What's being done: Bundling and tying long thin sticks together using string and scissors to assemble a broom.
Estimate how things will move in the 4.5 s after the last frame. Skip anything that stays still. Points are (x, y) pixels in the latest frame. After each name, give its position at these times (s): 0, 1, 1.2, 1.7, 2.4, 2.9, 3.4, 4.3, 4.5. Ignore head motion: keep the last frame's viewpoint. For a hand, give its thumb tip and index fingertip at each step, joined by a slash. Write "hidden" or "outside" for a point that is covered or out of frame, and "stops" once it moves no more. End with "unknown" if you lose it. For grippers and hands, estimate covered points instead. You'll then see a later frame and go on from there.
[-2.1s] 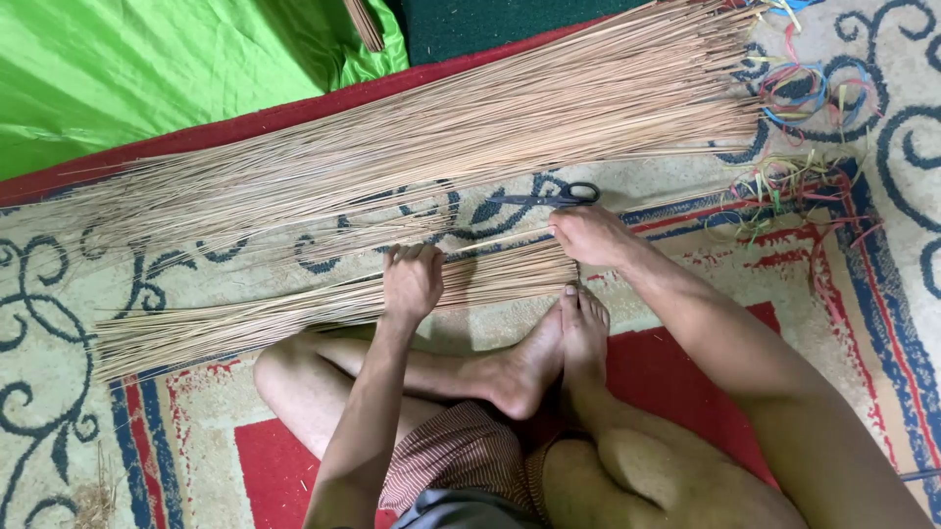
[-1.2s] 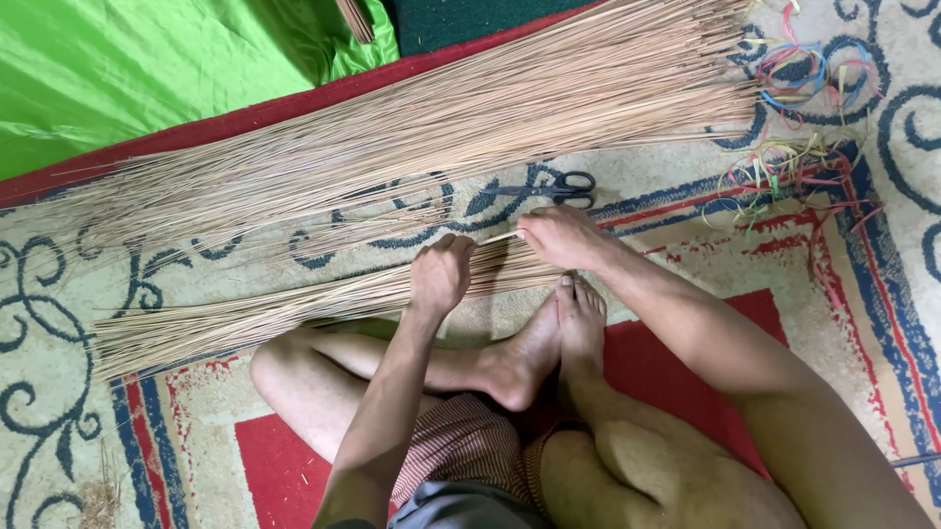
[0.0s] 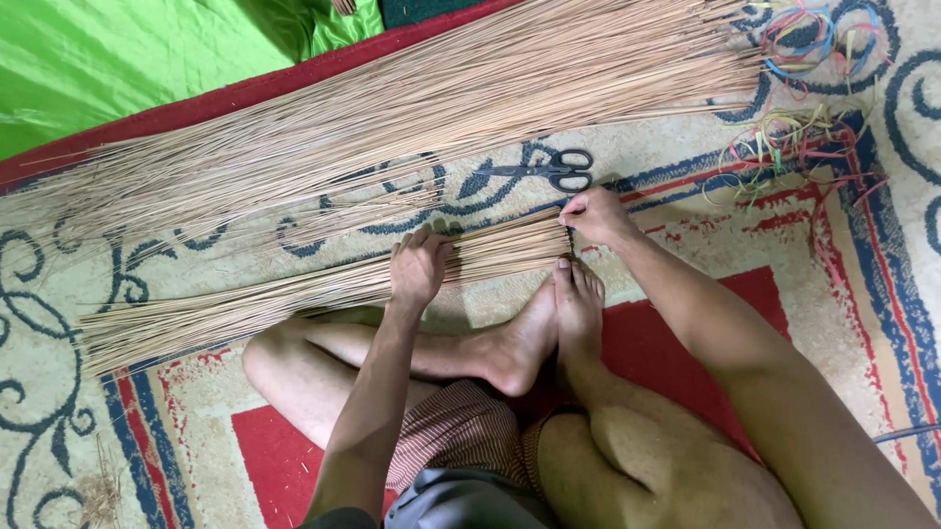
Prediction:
left hand: (450, 251)/(446, 244) (431, 251)/(426, 248) (425, 248)/(421, 245) (423, 243)/(417, 238) (391, 180)/(383, 176) (394, 182)/(385, 178) (395, 189)/(388, 186) (377, 175)/(381, 166) (372, 167)/(375, 156)
right hand: (560, 224)/(558, 214) (564, 217)/(559, 211) (566, 214)/(563, 207) (543, 189)/(539, 185) (485, 154)/(484, 149) (487, 159)/(486, 155) (486, 158)/(487, 153) (486, 163)/(485, 157) (481, 158)/(479, 148)

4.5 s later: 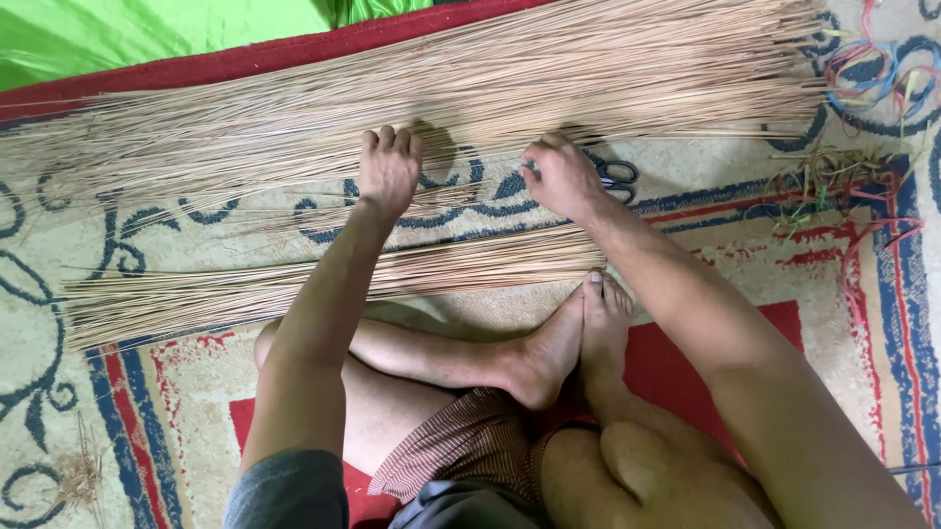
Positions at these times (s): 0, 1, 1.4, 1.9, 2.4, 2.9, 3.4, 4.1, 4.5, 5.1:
few long thin sticks: hidden (513, 247) (499, 230) (434, 257) (397, 269) (396, 273) (392, 274) (392, 269) (387, 275) (401, 286)
left hand: (404, 163)/(409, 151) (505, 259)/(502, 249) (442, 245)/(439, 243) (515, 254)/(512, 252) (483, 255)/(480, 255) (486, 267)/(483, 265) (484, 260)/(480, 258) (479, 260)/(474, 258) (476, 254)/(469, 253) (494, 244)/(491, 246)
right hand: (526, 171)/(525, 159) (533, 247)/(528, 243) (600, 221)/(599, 217) (538, 250)/(534, 248) (600, 239)/(596, 239) (596, 248)/(600, 247) (594, 242)/(598, 245) (596, 245)/(597, 249) (601, 241)/(595, 244) (620, 185)/(629, 167)

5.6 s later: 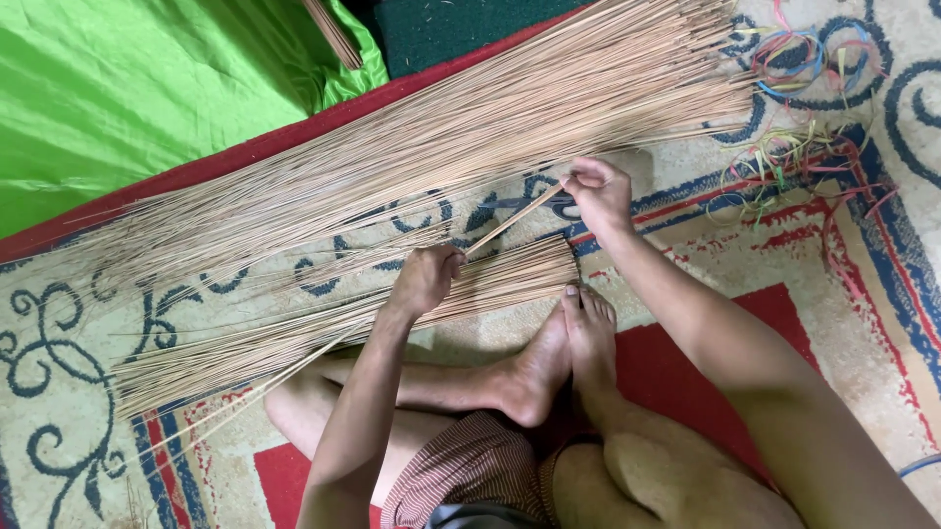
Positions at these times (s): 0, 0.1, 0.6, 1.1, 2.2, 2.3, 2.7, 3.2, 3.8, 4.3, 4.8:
black-handled scissors: (538, 203) (538, 203) (538, 203) (538, 203) (538, 203) (538, 203) (538, 203) (538, 203) (538, 203) (549, 201) (510, 210)
few long thin sticks: (375, 313) (370, 314) (379, 288) (496, 259) (602, 253) (601, 252) (647, 251) (608, 285) (623, 310) (634, 327) (631, 328)
left hand: (459, 259)/(464, 267) (466, 263)/(470, 271) (450, 262)/(451, 265) (468, 268)/(468, 271) (491, 272)/(486, 276) (493, 269)/(490, 272) (449, 261)/(448, 266) (457, 261)/(450, 250) (423, 240)/(423, 221) (441, 255)/(448, 242) (447, 255)/(451, 245)
right hand: (562, 179)/(577, 157) (548, 182)/(556, 152) (551, 231)/(542, 235) (531, 251)/(526, 259) (511, 271)/(518, 279) (516, 269)/(521, 279) (543, 261)/(546, 272) (529, 258)/(521, 263) (530, 280)/(524, 288) (581, 208)/(581, 192) (537, 242)/(546, 216)

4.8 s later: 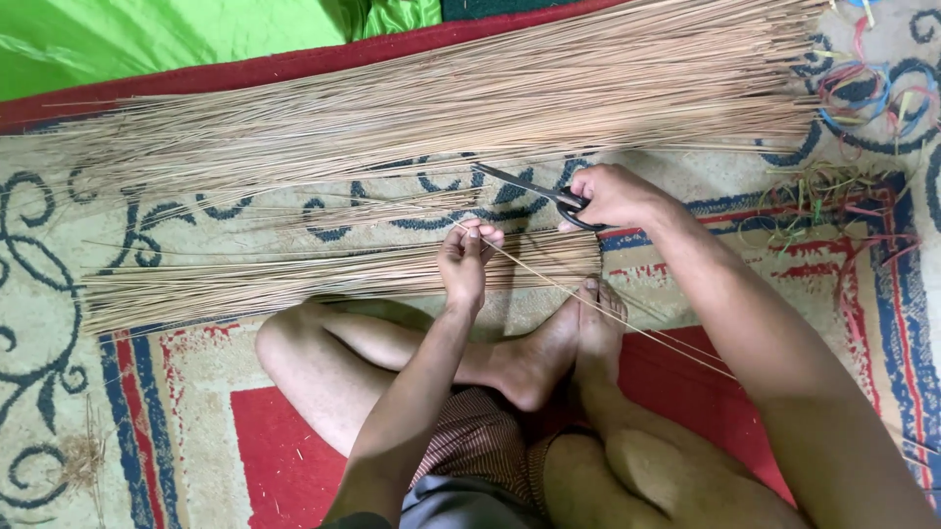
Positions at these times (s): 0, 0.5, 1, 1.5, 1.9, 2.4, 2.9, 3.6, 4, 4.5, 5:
black-handled scissors: (550, 194) (527, 218) (528, 222) (524, 227) (535, 212) (568, 179) (567, 170) stops
few long thin sticks: (647, 332) (654, 331) (658, 338) (661, 336) (664, 335) (651, 299) (687, 283) (704, 214) (623, 208) (565, 214) (509, 214)
left hand: (469, 231)/(475, 220) (482, 234)/(491, 224) (487, 237)/(496, 226) (489, 249)/(496, 237) (491, 250)/(498, 239) (446, 224)/(450, 214) (419, 208)/(423, 200) (504, 230)/(508, 216) (464, 225)/(475, 228) (498, 233)/(498, 225) (438, 227)/(435, 226)
right hand: (566, 232)/(578, 206) (541, 245)/(572, 215) (536, 245)/(559, 212) (537, 248)/(552, 215) (555, 231)/(565, 204) (593, 194)/(595, 185) (540, 227)/(543, 246) (544, 215)/(540, 227) (548, 218)/(544, 230) (542, 223)/(535, 231) (585, 212)/(584, 215)

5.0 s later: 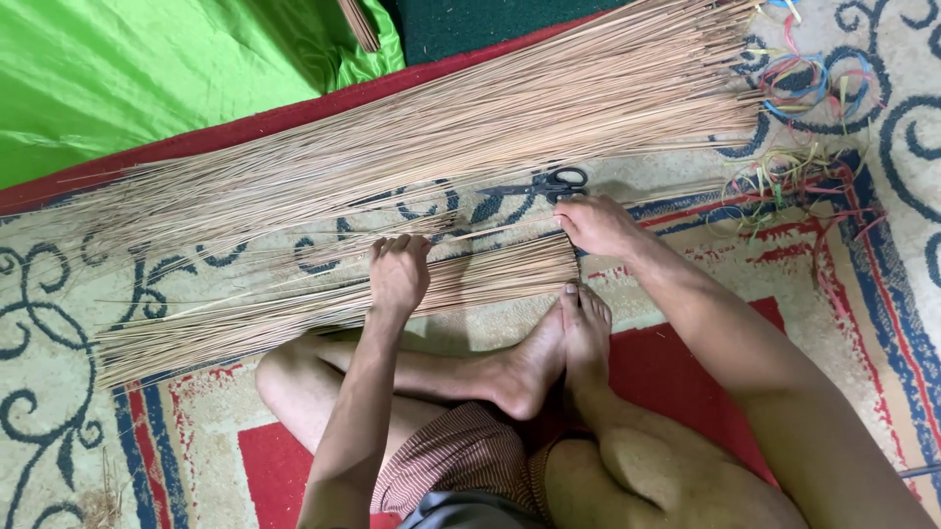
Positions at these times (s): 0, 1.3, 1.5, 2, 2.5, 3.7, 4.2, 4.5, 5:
few long thin sticks: (493, 231) (376, 278) (371, 279) (371, 278) hidden hidden hidden hidden hidden
left hand: (426, 249)/(424, 249) (462, 251)/(458, 257) (458, 254)/(455, 260) (463, 264)/(462, 267) (463, 266)/(456, 264) (455, 264)/(451, 261) (439, 262)/(433, 256) (440, 260)/(435, 256) (406, 209)/(409, 199)
right hand: (565, 222)/(565, 226) (553, 236)/(553, 241) (566, 229)/(559, 231) (575, 237)/(571, 229) (573, 238)/(572, 230) (575, 236)/(570, 228) (577, 239)/(558, 223) (569, 229)/(559, 219) (515, 196)/(512, 187)

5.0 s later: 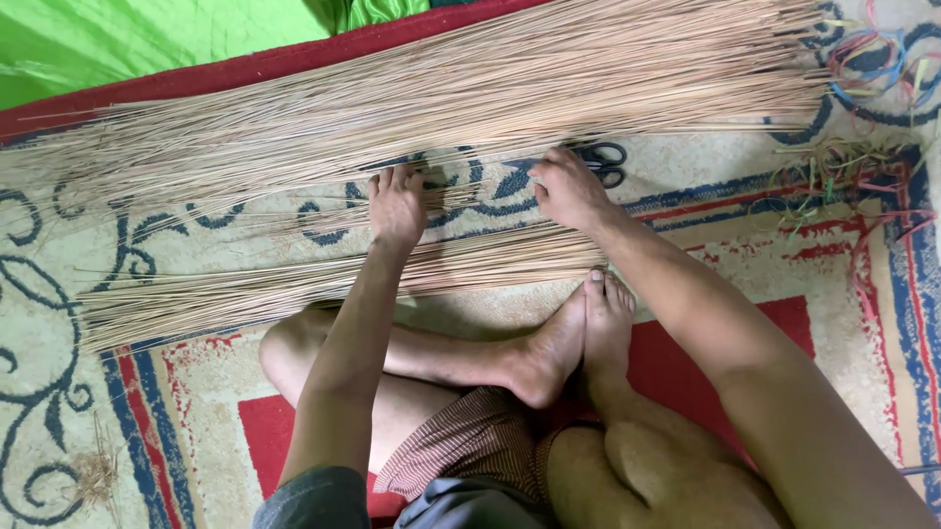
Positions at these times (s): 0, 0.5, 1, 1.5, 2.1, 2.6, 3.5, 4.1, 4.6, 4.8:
single long thin stick: hidden hidden hidden hidden (490, 230) (504, 238) (369, 285) (340, 288) (345, 282) (344, 279)
left hand: (417, 195)/(420, 184) (412, 196)/(423, 177) (413, 182)/(421, 171) (418, 166)/(412, 161) (461, 240)/(458, 241) (489, 254)/(484, 247) (510, 263)/(507, 262) (466, 256)/(463, 261) (473, 264)/(470, 265) (474, 258)/(472, 258)
right hand: (537, 189)/(533, 179) (533, 184)/(531, 171) (533, 183)/(532, 171) (537, 187)/(533, 175) (524, 224)/(519, 225) (545, 233)/(538, 232) (527, 257)/(529, 252) (592, 231)/(592, 227) (589, 240)/(589, 240) (589, 238)/(588, 241)

